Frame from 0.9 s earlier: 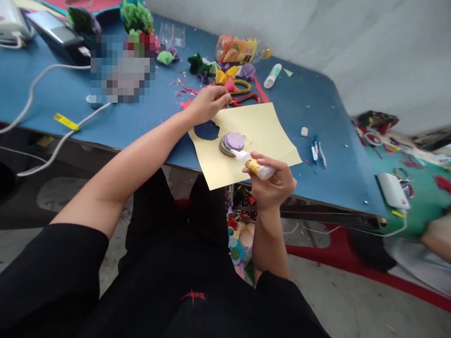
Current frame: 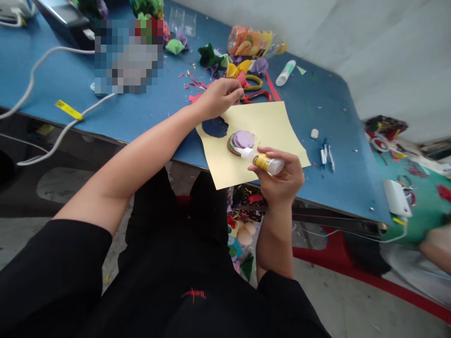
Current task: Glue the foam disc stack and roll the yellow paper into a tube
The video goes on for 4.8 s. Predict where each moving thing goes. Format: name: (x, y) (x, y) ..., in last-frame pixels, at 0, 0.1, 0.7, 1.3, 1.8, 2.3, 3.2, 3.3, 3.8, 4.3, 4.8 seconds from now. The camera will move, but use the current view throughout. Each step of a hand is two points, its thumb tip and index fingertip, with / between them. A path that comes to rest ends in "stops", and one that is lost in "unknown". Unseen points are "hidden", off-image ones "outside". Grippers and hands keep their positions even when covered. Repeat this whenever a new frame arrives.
white glue bottle with yellow label: (262, 161) (262, 161) (252, 166) (256, 172) (256, 176) (263, 176) (265, 174) (269, 175) (267, 174) (268, 174) (272, 173)
left hand: (239, 91)/(236, 103) (239, 91)/(236, 102) (240, 90)/(237, 102) (240, 92)/(236, 103) (240, 94)/(237, 106) (240, 95)/(239, 105) (237, 95)/(239, 105) (238, 96)/(239, 105) (237, 102)/(237, 111) (236, 104)/(236, 112) (235, 106)/(235, 112)
right hand: (244, 166)/(265, 153) (244, 166)/(264, 153) (238, 169)/(253, 158) (240, 174)/(259, 165) (242, 177)/(261, 173) (250, 177)/(268, 176) (251, 173)/(272, 172) (254, 173)/(276, 172) (254, 173)/(276, 173) (254, 173)/(273, 172) (257, 171)/(278, 169)

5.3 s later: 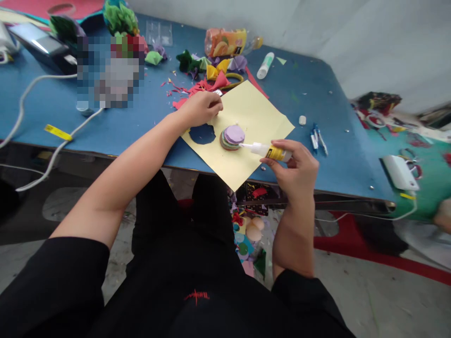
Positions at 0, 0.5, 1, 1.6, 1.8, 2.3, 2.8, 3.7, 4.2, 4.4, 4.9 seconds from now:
white glue bottle with yellow label: (271, 152) (269, 143) (269, 144) (269, 142) (269, 142) (271, 142) (268, 143) (263, 145) (264, 143) (264, 141) (250, 143)
yellow paper sheet: (239, 134) (240, 135) (240, 135) (239, 134) (239, 134) (246, 134) (246, 140) (246, 143) (247, 143) (245, 146) (234, 162)
stack of colored foam discs: (233, 137) (233, 137) (233, 137) (233, 137) (233, 137) (233, 137) (231, 138) (229, 138) (230, 137) (228, 137) (217, 138)
left hand: (219, 106)/(220, 112) (218, 106)/(220, 112) (217, 107)/(220, 112) (217, 106)/(220, 112) (216, 106)/(218, 111) (240, 185)/(241, 183) (211, 173)/(213, 174) (197, 165)/(203, 165) (195, 161)/(201, 164) (188, 158)/(197, 159) (166, 134)/(176, 133)
right hand: (261, 157)/(271, 144) (265, 144)/(263, 135) (269, 143)/(265, 135) (270, 141)/(265, 134) (269, 142)/(265, 132) (269, 144)/(268, 132) (264, 148)/(264, 134) (264, 149)/(259, 136) (266, 144)/(257, 135) (268, 144)/(260, 134) (253, 146)/(245, 138)

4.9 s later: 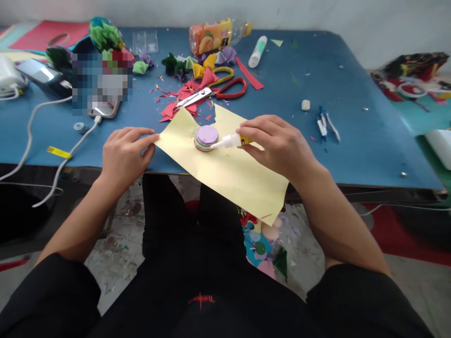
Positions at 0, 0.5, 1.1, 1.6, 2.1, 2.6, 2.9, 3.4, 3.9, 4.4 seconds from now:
white glue bottle with yellow label: (239, 140) (240, 138) (238, 148) (231, 153) (239, 152) (240, 149) (237, 149) (237, 147) (235, 147) (239, 150)
yellow paper sheet: (225, 161) (222, 162) (219, 172) (217, 170) (217, 170) (216, 169) stops
left hand: (152, 142)/(162, 139) (205, 186)/(209, 183) (184, 175)/(188, 176) stops
right hand: (243, 143)/(232, 135) (244, 140)/(234, 133) (242, 153)/(234, 141) (237, 157)/(228, 147) (246, 155)/(234, 147) (245, 153)/(234, 140) (241, 153)/(233, 142) (242, 152)/(232, 141) (239, 151)/(229, 142) (242, 152)/(237, 143)

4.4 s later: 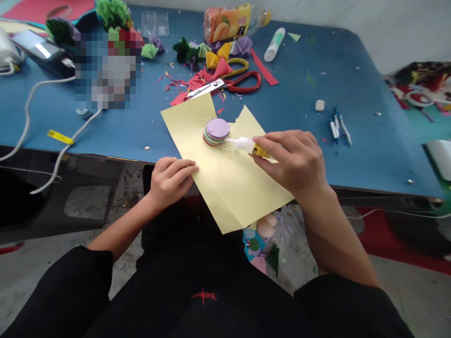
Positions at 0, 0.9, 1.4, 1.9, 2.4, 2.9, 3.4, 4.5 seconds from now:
white glue bottle with yellow label: (253, 147) (248, 154) (242, 156) (237, 155) (256, 144) stops
left hand: (190, 169)/(198, 170) (190, 169)/(198, 169) (190, 169)/(198, 169) (191, 170)/(198, 169) (195, 175)/(207, 175) (173, 167)/(184, 164) stops
right hand: (256, 149)/(251, 140) (249, 154)/(246, 144) (244, 157)/(239, 144) (239, 157)/(236, 145) (257, 149)/(254, 135) (256, 146)/(251, 135) (256, 145)/(250, 133) (257, 146)/(254, 139)

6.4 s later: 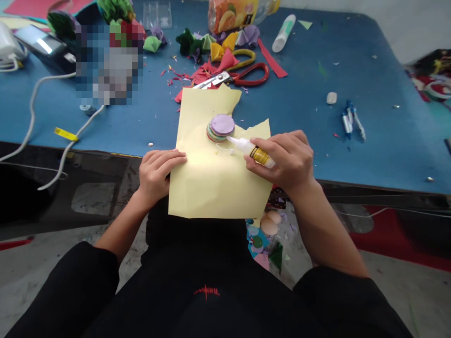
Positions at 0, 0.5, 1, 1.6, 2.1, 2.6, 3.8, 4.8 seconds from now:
white glue bottle with yellow label: (256, 153) (257, 153) (247, 149) (242, 155) (237, 154) (240, 156) (252, 152) (244, 148)
right hand: (246, 154)/(246, 141) (247, 154)/(245, 141) (249, 153)/(239, 142) (242, 157)/(236, 148) (237, 156)/(232, 147) (239, 157)/(233, 149) (250, 155)/(245, 145) (246, 154)/(238, 144)

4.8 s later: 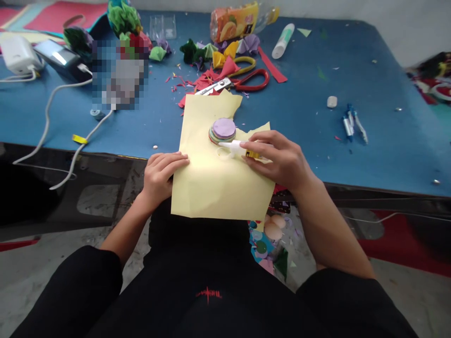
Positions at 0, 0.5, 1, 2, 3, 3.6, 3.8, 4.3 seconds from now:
white glue bottle with yellow label: (245, 150) (236, 153) (238, 150) (232, 154) (248, 150) (263, 142) (259, 145) (259, 149)
right hand: (247, 156)/(239, 147) (240, 157)/(229, 150) (239, 155)/(230, 150) (232, 157)/(226, 148) (251, 156)/(238, 148) (260, 148)/(259, 129) (257, 151)/(254, 132) (254, 154)/(256, 137)

